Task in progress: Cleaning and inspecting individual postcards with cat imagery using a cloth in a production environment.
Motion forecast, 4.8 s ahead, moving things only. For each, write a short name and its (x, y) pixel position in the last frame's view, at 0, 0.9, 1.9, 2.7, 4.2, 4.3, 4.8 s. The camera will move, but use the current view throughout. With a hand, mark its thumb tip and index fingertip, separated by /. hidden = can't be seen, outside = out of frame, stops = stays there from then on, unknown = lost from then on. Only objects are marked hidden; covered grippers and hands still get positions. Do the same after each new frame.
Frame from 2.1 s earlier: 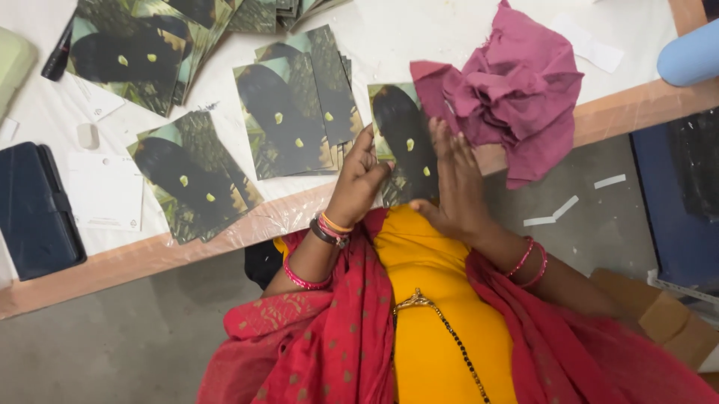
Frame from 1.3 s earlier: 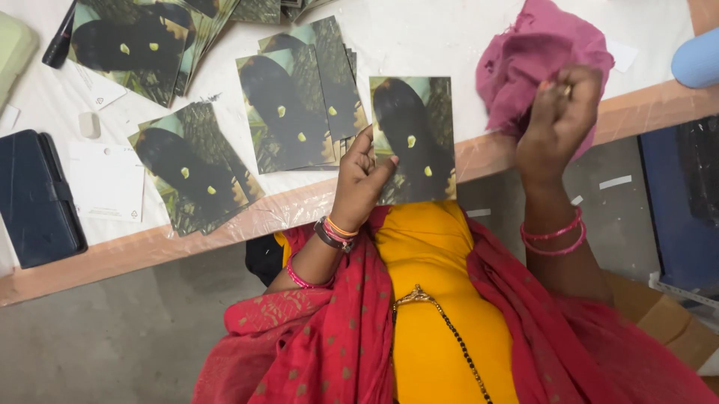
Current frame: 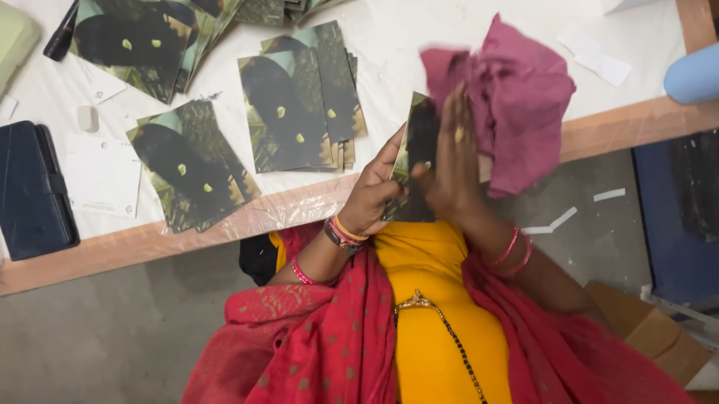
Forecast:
pink cloth: (511, 101) (532, 95) (534, 94) (506, 95) (504, 120) (499, 114) (487, 115)
green and black postcard: (416, 151) (380, 182) (420, 171) (398, 165) (397, 106) (424, 125) (395, 121)
left hand: (401, 192)/(411, 123) (352, 171)/(375, 158) (398, 138)/(417, 139) (358, 108)/(421, 101) (342, 90)/(397, 53) (371, 120)/(411, 73) (343, 123)/(385, 98)
right hand: (418, 172)/(453, 97) (424, 162)/(427, 132) (491, 138)/(491, 142) (398, 237)/(399, 146) (382, 252)/(390, 164) (382, 226)/(392, 132) (373, 230)/(377, 132)

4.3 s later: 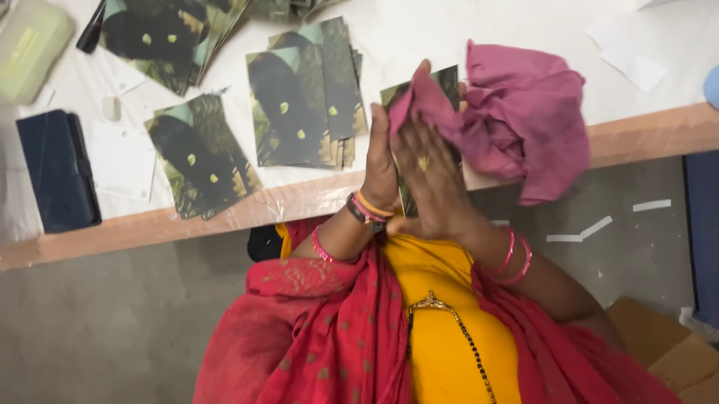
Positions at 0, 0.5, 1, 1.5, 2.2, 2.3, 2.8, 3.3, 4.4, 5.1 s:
pink cloth: (508, 118) (495, 119) (510, 121) (524, 119) (510, 115) (510, 116) (512, 119) (512, 112) (558, 111) (517, 118)
green and black postcard: (433, 126) (403, 122) (367, 132) (345, 128) (131, 198) (123, 202) (213, 160) stops
green and black postcard: (288, 107) (288, 107) (288, 107) (288, 107) (288, 107) (288, 107) (288, 107) (288, 107) (303, 96) (377, 132)
left hand: (377, 122)/(419, 75) (349, 124)/(393, 99) (290, 122)/(351, 62) (251, 119)/(308, 87) (47, 202)/(71, 204) (37, 205)/(46, 199) (113, 172)/(97, 158) (165, 155)/(134, 141) (291, 114)/(284, 109) (370, 135)/(365, 117)
right hand: (386, 229)/(398, 134) (376, 232)/(383, 134) (408, 184)/(441, 105) (424, 161)/(450, 110) (425, 153)/(449, 128) (426, 153)/(450, 129) (426, 156)/(451, 131) (427, 154)/(446, 131) (472, 158)/(476, 144) (526, 108)/(531, 99)

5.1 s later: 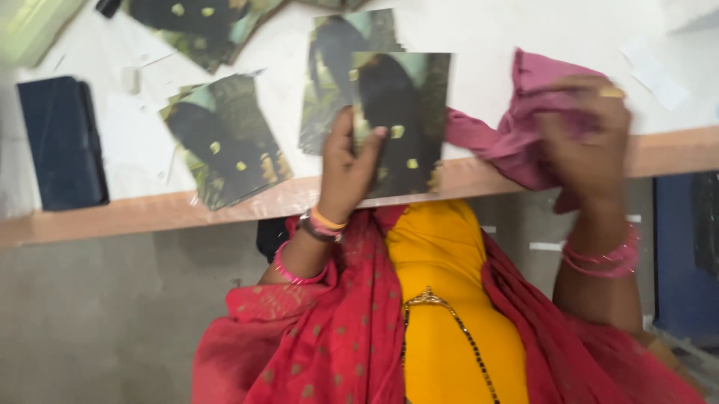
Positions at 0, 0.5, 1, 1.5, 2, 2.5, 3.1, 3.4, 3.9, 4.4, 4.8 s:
pink cloth: (530, 123) (533, 126) (539, 129) (510, 140) (513, 144) (516, 143) (531, 130) (528, 135) (526, 135) (532, 137) (550, 132)
green and black postcard: (401, 123) (407, 113) (406, 114) (416, 117) (421, 122) (412, 122) (433, 146) (432, 147) (434, 149) (417, 138) (379, 111)
left hand: (380, 127)/(377, 107) (387, 134)/(378, 95) (369, 126)/(377, 97) (377, 131)/(388, 107) (376, 132)/(388, 109) (374, 132)/(386, 110) (415, 161)/(414, 127) (410, 164)/(411, 128) (409, 165)/(408, 128) (395, 157)/(395, 125) (369, 140)/(362, 110)
right hand: (541, 114)/(546, 105) (574, 90)/(596, 86) (466, 136)/(468, 124) (403, 152)/(392, 143) (417, 175)/(401, 158) (432, 153)/(423, 154) (442, 97)/(445, 87) (433, 110)/(427, 107) (416, 104)/(408, 95) (448, 111)/(444, 100) (670, 81)/(673, 72)

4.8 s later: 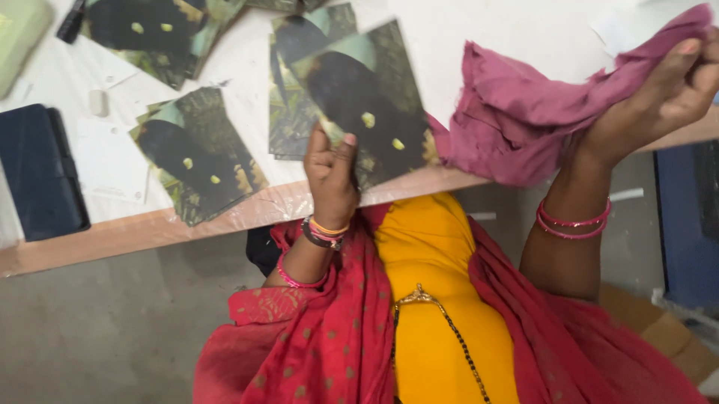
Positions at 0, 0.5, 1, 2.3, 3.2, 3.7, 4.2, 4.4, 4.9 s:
pink cloth: (539, 112) (505, 121) (527, 86) (445, 96) (452, 98) (430, 99) (454, 75) (462, 67) (541, 45)
green and black postcard: (362, 107) (404, 100) (489, 78) (401, 188) (329, 123) (269, 142) (352, 176) (329, 181) (315, 144)
left hand: (352, 137)/(343, 107) (366, 138)/(349, 103) (439, 146)/(447, 149) (361, 128)/(415, 93) (278, 105)/(339, 26) (237, 123)/(300, 32) (303, 118)/(354, 96) (280, 114)/(332, 75) (273, 100)/(299, 78)
right hand: (658, 48)/(662, 38) (504, 140)/(589, 100) (526, 139)/(565, 99) (416, 101)/(444, 60) (440, 140)/(478, 119) (374, 145)/(385, 129) unknown

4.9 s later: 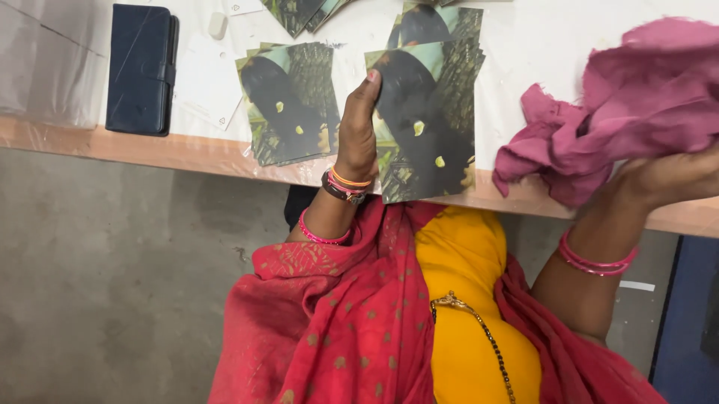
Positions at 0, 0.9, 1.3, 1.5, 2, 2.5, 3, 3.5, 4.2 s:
pink cloth: (618, 107) (588, 125) (599, 84) (591, 82) (581, 84) (585, 83) (578, 93) (584, 86) (548, 138)
green and black postcard: (422, 121) (501, 159) (438, 137) (422, 133) (207, 105) (264, 110) stops
green and black postcard: (436, 26) (436, 26) (436, 26) (436, 26) (436, 26) (436, 26) (417, 61) (386, 76) (452, 122)
left hand: (369, 79)/(396, 67) (463, 116)/(506, 114) (394, 102)/(426, 99) (382, 106)/(411, 99) (155, 76)/(154, 64) (277, 73)/(251, 50) (447, 121)/(386, 33) (374, 88)/(351, 54) (454, 150)/(428, 67)
right hand: outside/(715, 103) (545, 57)/(590, 24) (686, 59)/(683, 76) (666, 63)/(665, 84) (631, 58)/(617, 47) (650, 60)/(653, 63) (657, 78)/(653, 95) (667, 83)/(674, 78) (455, 160)/(459, 141)

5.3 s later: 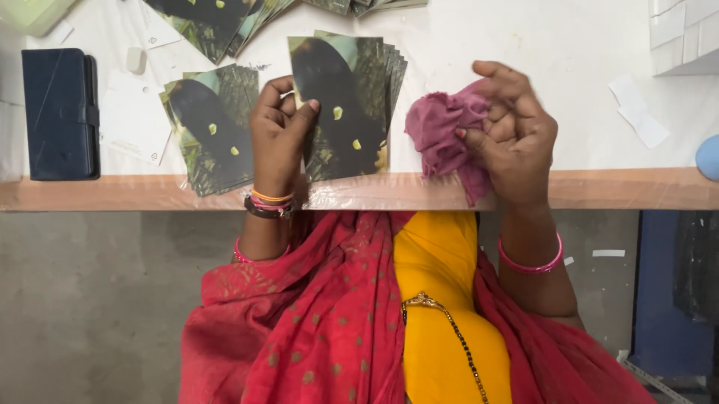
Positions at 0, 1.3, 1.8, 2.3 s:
pink cloth: (449, 132) (479, 150) (460, 149) (453, 159)
green and black postcard: (340, 108) (338, 130) (336, 107) (324, 111)
left hand: (313, 103)/(304, 83) (316, 115)/(338, 101) (310, 111)/(335, 103) (295, 112)/(320, 102)
right hand: (463, 125)/(482, 83) (390, 134)/(399, 119) (348, 143)/(337, 133) (343, 165)/(329, 147)

